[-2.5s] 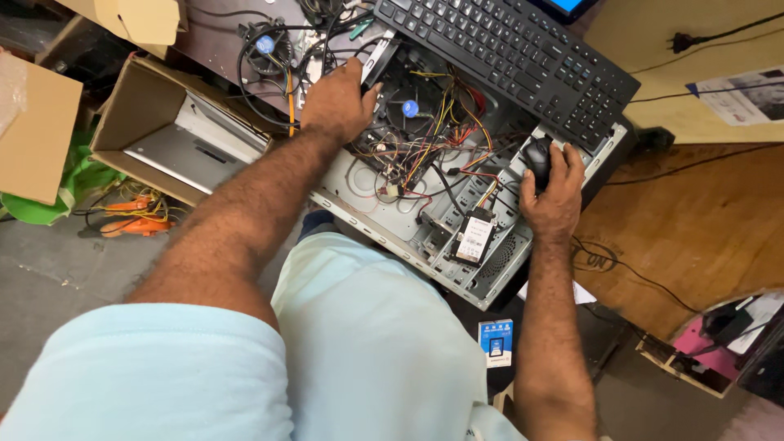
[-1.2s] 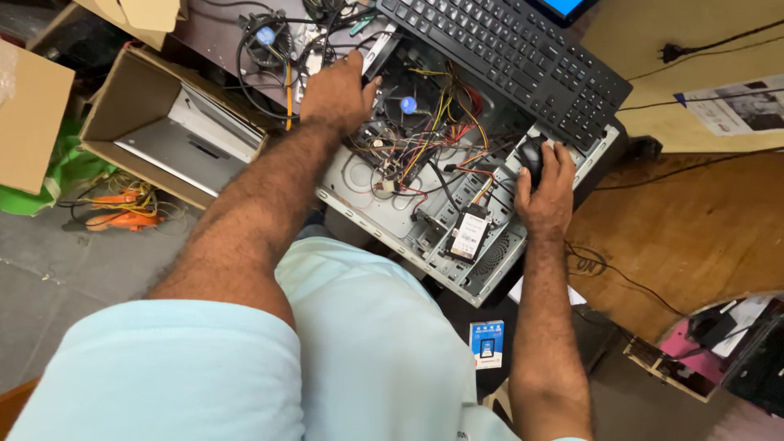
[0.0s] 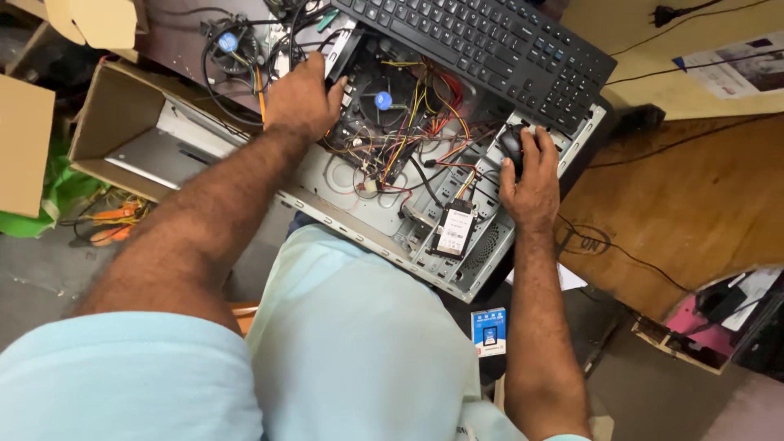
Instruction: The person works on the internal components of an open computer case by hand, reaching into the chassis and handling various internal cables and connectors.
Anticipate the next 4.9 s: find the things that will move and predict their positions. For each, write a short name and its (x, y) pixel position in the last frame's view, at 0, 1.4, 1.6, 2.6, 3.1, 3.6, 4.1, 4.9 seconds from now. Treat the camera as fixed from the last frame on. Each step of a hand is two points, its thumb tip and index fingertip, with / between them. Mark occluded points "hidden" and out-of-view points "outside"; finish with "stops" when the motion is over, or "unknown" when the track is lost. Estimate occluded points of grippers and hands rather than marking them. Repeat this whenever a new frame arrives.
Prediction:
right hand: (508, 161)/(526, 131) (503, 162)/(506, 132) (504, 162)/(507, 132) (499, 161)/(513, 131) (499, 162)/(522, 130) (500, 160)/(522, 129) (504, 156)/(525, 127) (509, 157)/(534, 128)

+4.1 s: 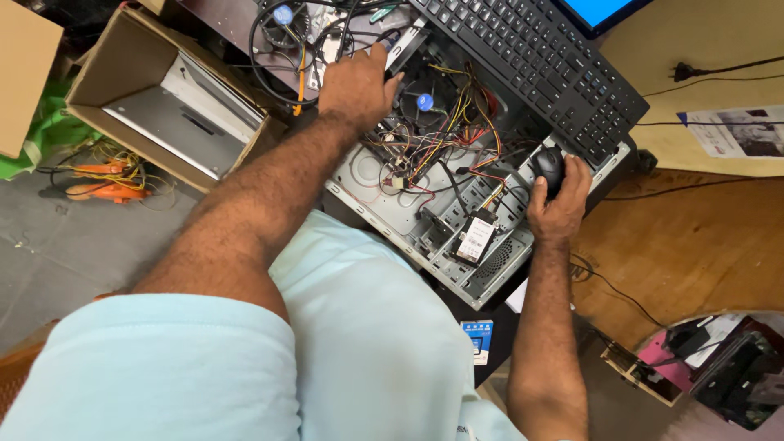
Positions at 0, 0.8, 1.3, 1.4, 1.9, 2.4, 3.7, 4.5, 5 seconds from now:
left hand: (400, 79)/(375, 60) (399, 81)/(374, 65) (397, 81)/(369, 59) (396, 81)/(368, 57) (395, 77)/(367, 69) (393, 75)/(367, 57) (381, 77)/(365, 51) (379, 77)/(357, 48) (383, 73)/(359, 60)
right hand: (542, 178)/(569, 154) (547, 180)/(577, 157) (544, 183)/(573, 163) (545, 183)/(573, 162) (547, 180)/(572, 160) (546, 175)/(571, 157) (542, 169)/(567, 149) (553, 167)/(579, 146) (557, 169)/(582, 151)

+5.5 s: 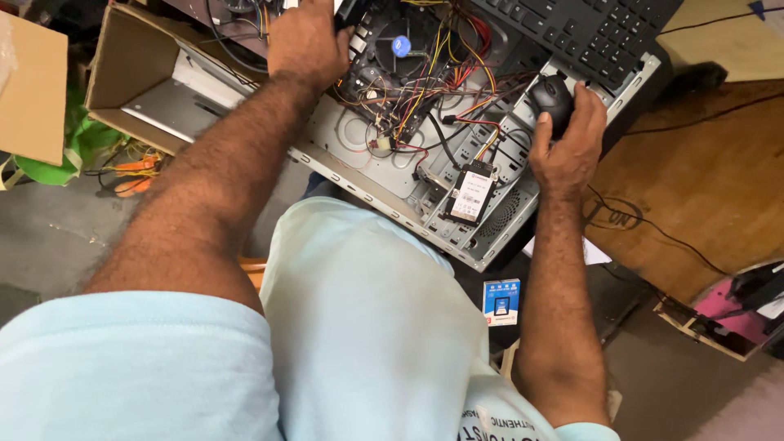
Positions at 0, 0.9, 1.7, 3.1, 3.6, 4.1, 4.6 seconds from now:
left hand: (350, 33)/(322, 9) (346, 31)/(321, 3) (347, 33)/(322, 8) (344, 35)/(318, 10) (344, 33)/(320, 8) (345, 32)/(321, 7) (331, 42)/(318, 6)
right hand: (545, 116)/(580, 84) (534, 116)/(547, 78) (529, 117)/(537, 86) (527, 119)/(563, 78) (530, 117)/(564, 82) (532, 114)/(564, 83) (536, 115)/(565, 85)

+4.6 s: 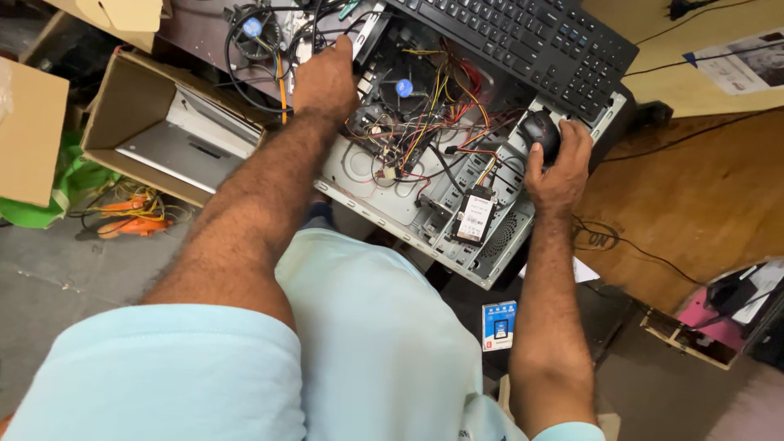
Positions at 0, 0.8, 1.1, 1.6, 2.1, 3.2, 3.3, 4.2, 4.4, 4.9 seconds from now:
left hand: (350, 82)/(341, 51) (344, 79)/(343, 54) (346, 76)/(346, 53) (349, 72)/(349, 49) (351, 76)/(349, 51) (352, 73)/(352, 49) (353, 74)/(353, 49) (355, 71)/(353, 39) (357, 72)/(355, 37) (356, 70)/(355, 44)

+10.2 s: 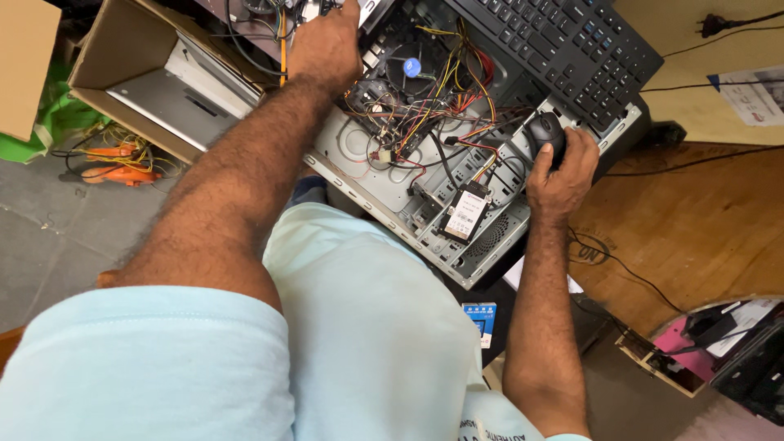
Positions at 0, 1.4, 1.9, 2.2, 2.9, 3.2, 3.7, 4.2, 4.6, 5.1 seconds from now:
right hand: (546, 144)/(569, 128) (544, 148)/(571, 130) (547, 146)/(575, 127) (543, 151)/(569, 132) (538, 157)/(563, 139) (544, 152)/(571, 134) (547, 146)/(572, 128) (543, 145)/(576, 119) (528, 154)/(553, 124) (532, 152)/(545, 121)

